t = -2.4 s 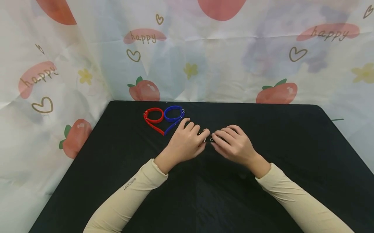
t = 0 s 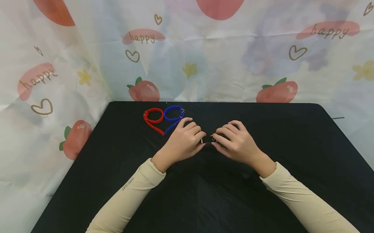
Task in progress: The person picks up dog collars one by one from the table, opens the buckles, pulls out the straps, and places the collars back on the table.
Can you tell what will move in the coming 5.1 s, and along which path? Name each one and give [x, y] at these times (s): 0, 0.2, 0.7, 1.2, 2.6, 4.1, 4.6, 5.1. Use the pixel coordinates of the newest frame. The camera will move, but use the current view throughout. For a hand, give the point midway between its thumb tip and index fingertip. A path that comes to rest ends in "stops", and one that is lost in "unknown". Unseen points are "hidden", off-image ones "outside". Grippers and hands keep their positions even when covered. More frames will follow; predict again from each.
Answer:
black dog collar: [207, 140] [208, 142] [208, 141] [206, 141] [206, 139] [246, 122] [254, 133] [254, 131]
left hand: [211, 139] [212, 139] [211, 139] [210, 137] [209, 136] [207, 126] [214, 135] [215, 138]
right hand: [218, 138] [217, 139] [218, 138] [219, 137] [224, 132] [297, 123] [307, 134] [306, 135]

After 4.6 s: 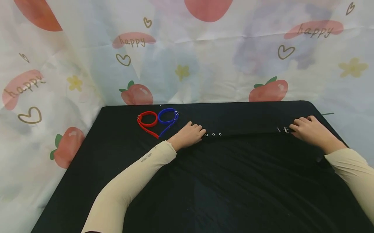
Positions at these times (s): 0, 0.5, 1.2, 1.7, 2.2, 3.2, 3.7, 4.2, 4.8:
blue dog collar: [168, 121] [168, 121] [168, 121] [168, 121] [168, 121] [168, 121] [168, 121] [166, 116] [176, 117]
left hand: [208, 136] [209, 139] [213, 140] [245, 142] [249, 145] [180, 122] [173, 123] [176, 125] [182, 124]
right hand: [297, 131] [297, 132] [282, 139] [276, 140] [276, 139] [221, 116] [190, 116] [182, 120] [193, 119]

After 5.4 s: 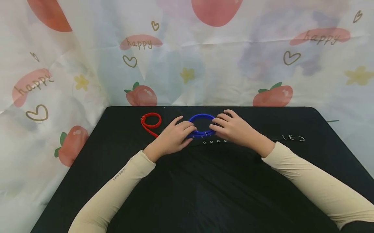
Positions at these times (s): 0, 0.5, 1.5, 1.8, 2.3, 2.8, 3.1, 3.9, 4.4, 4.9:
blue dog collar: [202, 127] [212, 137] [212, 138] [212, 138] [214, 140] [212, 140] [211, 140] stops
left hand: [200, 135] [213, 141] [215, 139] [215, 139] [214, 140] [212, 140] [210, 140] [210, 142] stops
right hand: [219, 130] [228, 139] [221, 139] [221, 141] [225, 139] [223, 139] [223, 138] [224, 137] [227, 135] [224, 137]

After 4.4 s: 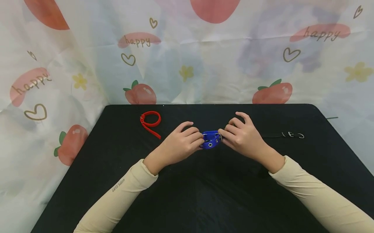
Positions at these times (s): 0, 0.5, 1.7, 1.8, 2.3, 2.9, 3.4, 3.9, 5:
left hand: [209, 143] [208, 142] [217, 140] [216, 140] [212, 139] [211, 138] [208, 137] [210, 139] [204, 138]
right hand: [226, 133] [223, 136] [220, 138] [222, 137] [224, 138] [219, 136] [220, 138] [216, 142] [218, 137]

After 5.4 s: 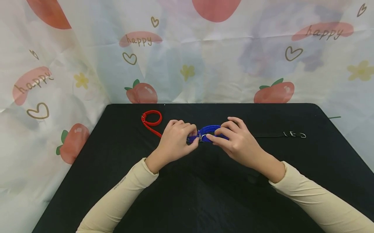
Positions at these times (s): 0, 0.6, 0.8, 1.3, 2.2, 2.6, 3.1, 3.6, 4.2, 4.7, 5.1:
left hand: [203, 137] [204, 137] [204, 137] [204, 137] [210, 137] [211, 138] [212, 139] [212, 139] [210, 137] stops

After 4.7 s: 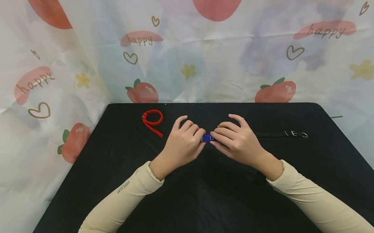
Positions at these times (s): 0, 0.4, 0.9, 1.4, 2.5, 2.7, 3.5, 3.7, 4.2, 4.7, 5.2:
blue dog collar: [207, 138] [208, 138] [208, 138] [209, 139] [209, 140] [208, 139] [208, 141] [207, 142] [202, 145] [205, 148] [203, 146]
right hand: [218, 137] [217, 136] [218, 136] [218, 138] [218, 138] [219, 138] [222, 138] [224, 138] [230, 139] [216, 139] [231, 127]

